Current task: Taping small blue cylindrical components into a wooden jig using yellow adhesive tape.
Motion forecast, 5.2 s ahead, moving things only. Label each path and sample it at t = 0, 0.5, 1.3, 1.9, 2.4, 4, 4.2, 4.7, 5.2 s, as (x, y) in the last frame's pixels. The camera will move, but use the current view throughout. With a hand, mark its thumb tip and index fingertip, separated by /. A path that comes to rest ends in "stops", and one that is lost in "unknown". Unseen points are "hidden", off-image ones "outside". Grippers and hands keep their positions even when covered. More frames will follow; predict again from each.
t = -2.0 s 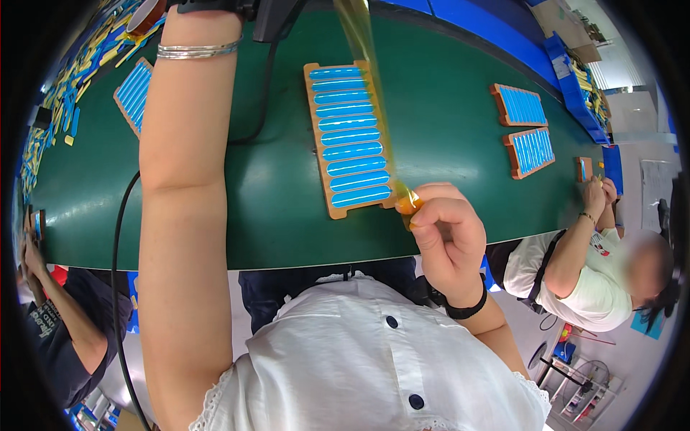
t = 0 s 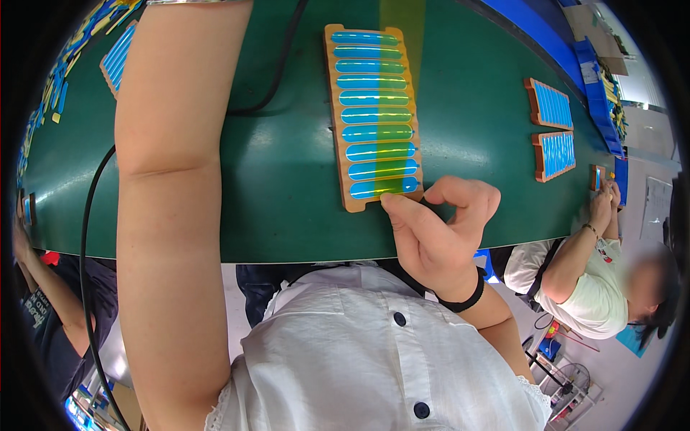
yellow adhesive tape strip: (399, 75) (387, 87) (398, 78) (390, 90) (392, 84) (385, 64) (386, 26) (423, 2) (430, 175)
small blue oblong component: (384, 187) (384, 187) (384, 187) (384, 187) (384, 187) (384, 187) (384, 187) (384, 187) (416, 385)
right hand: (403, 214)/(390, 199) (401, 213)/(396, 196) (386, 203)/(393, 195) (394, 165)/(404, 170) (399, 175)/(403, 172) (393, 168)/(410, 146) (388, 160)/(407, 133) (381, 148)/(390, 124) (402, 370)/(401, 356)

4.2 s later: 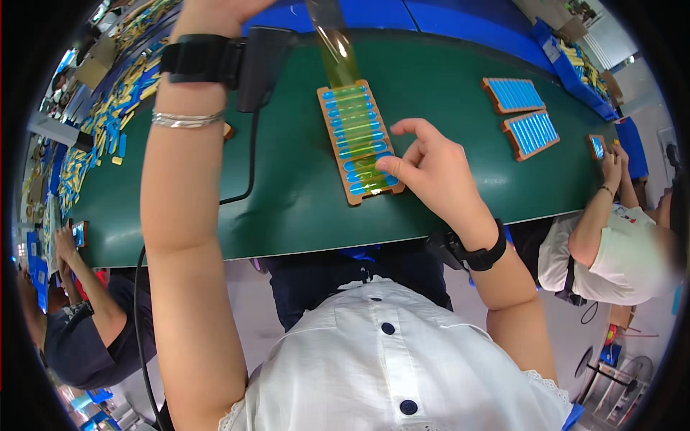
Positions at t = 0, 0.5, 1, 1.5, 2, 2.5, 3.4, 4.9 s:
yellow adhesive tape strip: (345, 81) (364, 58) (373, 145) (396, 218) (402, 230) (394, 224) (399, 239) (337, 214)
small blue oblong component: (374, 184) (374, 184) (425, 338) (391, 326) (391, 330) (384, 337) (399, 338) (357, 361)
left hand: outside outside outside/(236, 8) (393, 345)/(384, 292) (385, 332)/(399, 296) (380, 342)/(394, 302) (394, 341)/(406, 291) (351, 367)/(346, 311)
right hand: (381, 170)/(393, 150) (377, 165)/(380, 147) (408, 319)/(405, 305) (393, 310)/(397, 298) (412, 304)/(400, 303) (404, 314)/(398, 312) (420, 329)/(410, 305) (384, 146)/(381, 139)

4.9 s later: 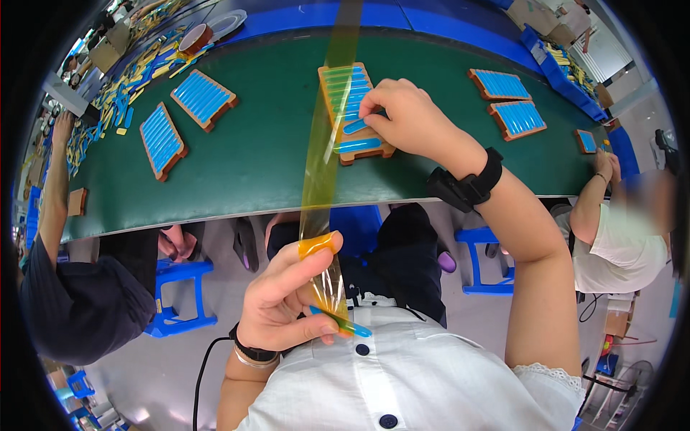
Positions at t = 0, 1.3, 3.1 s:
yellow adhesive tape strip: (323, 151) (318, 172) (351, 181)
small blue oblong component: (341, 321) (394, 278) hidden
left hand: (335, 331)/(328, 251) (334, 307)/(334, 245) (341, 317)/(346, 255)
right hand: (371, 120)/(368, 114) (411, 272)/(409, 269) (419, 281)/(414, 264)

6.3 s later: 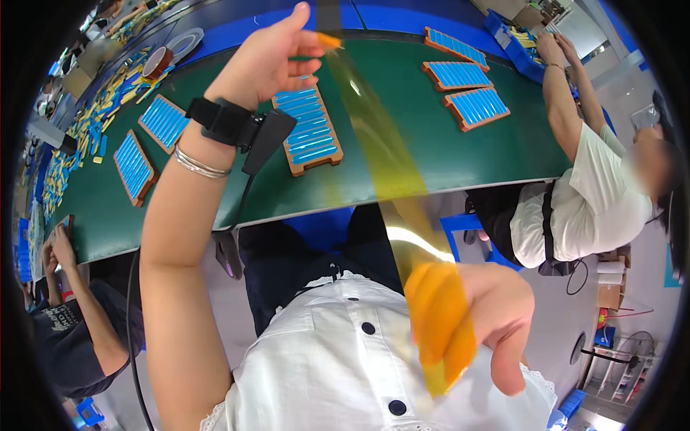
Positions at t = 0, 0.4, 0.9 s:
yellow adhesive tape strip: (386, 162) (422, 212) (373, 210)
left hand: (298, 5)/(322, 40) (378, 281)/(414, 311) (372, 315)/(396, 326)
right hand: (519, 390)/(445, 361) (515, 403)/(419, 344) (510, 290)/(409, 318)

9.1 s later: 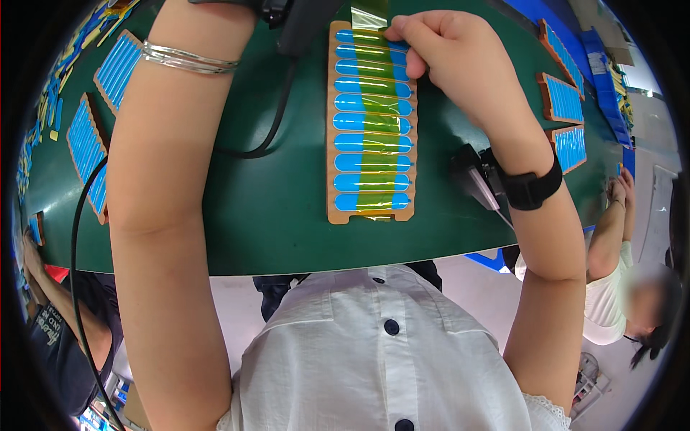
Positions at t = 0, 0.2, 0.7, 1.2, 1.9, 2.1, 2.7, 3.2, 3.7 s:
yellow adhesive tape strip: (377, 102) (369, 94) outside hidden (674, 209) (639, 107) (592, 101) (509, 210) (529, 244)
grooved wooden jig: (373, 121) (373, 121) (373, 121) (373, 121) (233, 158) (90, 251) (51, 228) (66, 380) hidden
row of small blue components: (373, 120) (373, 120) (428, 135) (536, 367) (526, 309) (534, 250) (497, 235) (413, 299) (396, 282)
right hand: (403, 28)/(400, 41) (367, 109)/(381, 11) (433, 37)/outside unknown

